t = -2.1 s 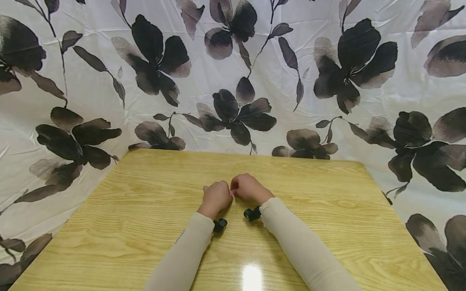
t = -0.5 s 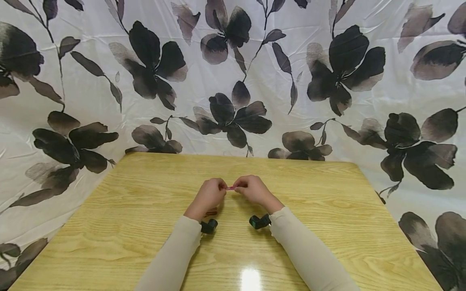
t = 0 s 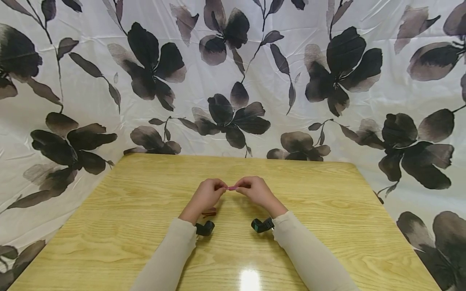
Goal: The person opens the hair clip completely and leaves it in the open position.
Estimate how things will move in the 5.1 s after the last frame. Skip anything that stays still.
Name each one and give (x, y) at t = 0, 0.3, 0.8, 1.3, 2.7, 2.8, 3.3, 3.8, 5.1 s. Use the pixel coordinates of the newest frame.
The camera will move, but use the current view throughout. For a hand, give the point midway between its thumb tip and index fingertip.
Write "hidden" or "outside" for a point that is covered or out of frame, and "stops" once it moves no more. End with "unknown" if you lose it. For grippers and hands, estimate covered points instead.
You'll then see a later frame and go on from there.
pink hair clip: (232, 188) (232, 189) (233, 191) (234, 191) (235, 191) (234, 192) (235, 192) (234, 193) (234, 201)
left hand: (221, 188) (221, 188) (223, 191) (222, 191) (222, 190) (223, 191) (223, 192) (223, 192) (224, 201)
right hand: (228, 188) (229, 189) (231, 190) (231, 190) (233, 190) (233, 190) (233, 192) (233, 192) (232, 198)

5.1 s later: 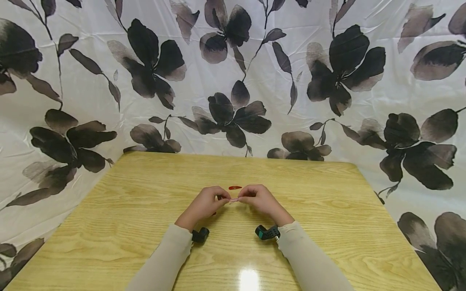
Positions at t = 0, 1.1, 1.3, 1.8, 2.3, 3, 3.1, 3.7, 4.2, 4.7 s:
pink hair clip: (234, 200) (231, 209) stops
left hand: (224, 200) (222, 207) (221, 208) (220, 209) (221, 210) (220, 208) (221, 207) (222, 193) (221, 188) (222, 184)
right hand: (232, 198) (229, 207) (229, 208) (228, 209) (228, 209) (231, 199) (231, 197) (232, 190) (232, 186) (231, 184)

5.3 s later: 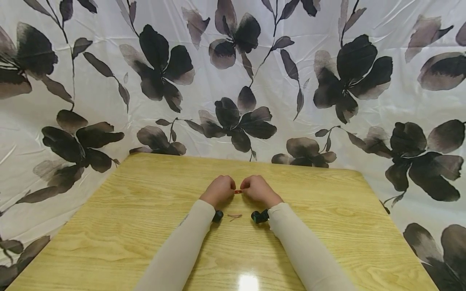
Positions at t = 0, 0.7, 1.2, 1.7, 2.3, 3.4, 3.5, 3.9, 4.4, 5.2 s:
red hair clip: (238, 192) (238, 192) (238, 191) (237, 189) (238, 188) (243, 195) (244, 196) (245, 199) stops
left hand: (228, 190) (227, 192) (227, 190) (225, 189) (226, 188) (232, 194) (233, 195) (234, 198) stops
right hand: (236, 189) (234, 191) (235, 191) (235, 189) (236, 188) (240, 195) (240, 196) (242, 199) stops

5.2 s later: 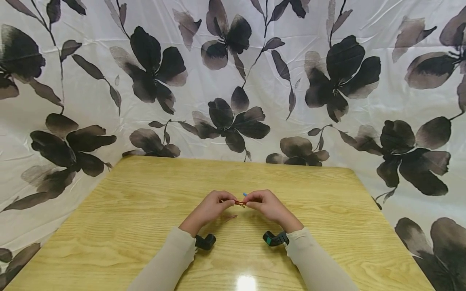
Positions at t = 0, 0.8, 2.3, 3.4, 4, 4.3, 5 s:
red hair clip: (240, 203) (239, 205) (238, 212) stops
left hand: (230, 201) (229, 202) (228, 209) (227, 209) (230, 200) (233, 194) (237, 188)
right hand: (238, 202) (236, 203) (235, 210) (236, 211) (239, 200) (241, 194) (243, 190)

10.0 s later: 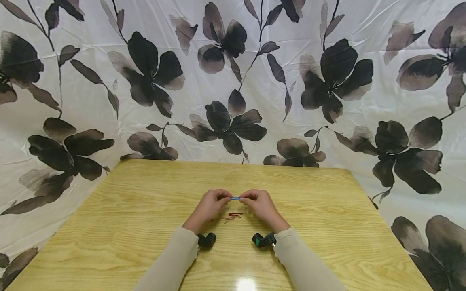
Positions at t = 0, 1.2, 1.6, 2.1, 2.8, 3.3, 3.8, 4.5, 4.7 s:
blue hair clip: (236, 199) (235, 201) (235, 202) (236, 202) (233, 203) (230, 204) (229, 208) stops
left hand: (225, 197) (224, 200) (225, 200) (224, 199) (222, 200) (220, 203) (217, 206) stops
right hand: (233, 198) (234, 200) (234, 200) (233, 200) (231, 200) (227, 202) (225, 205) stops

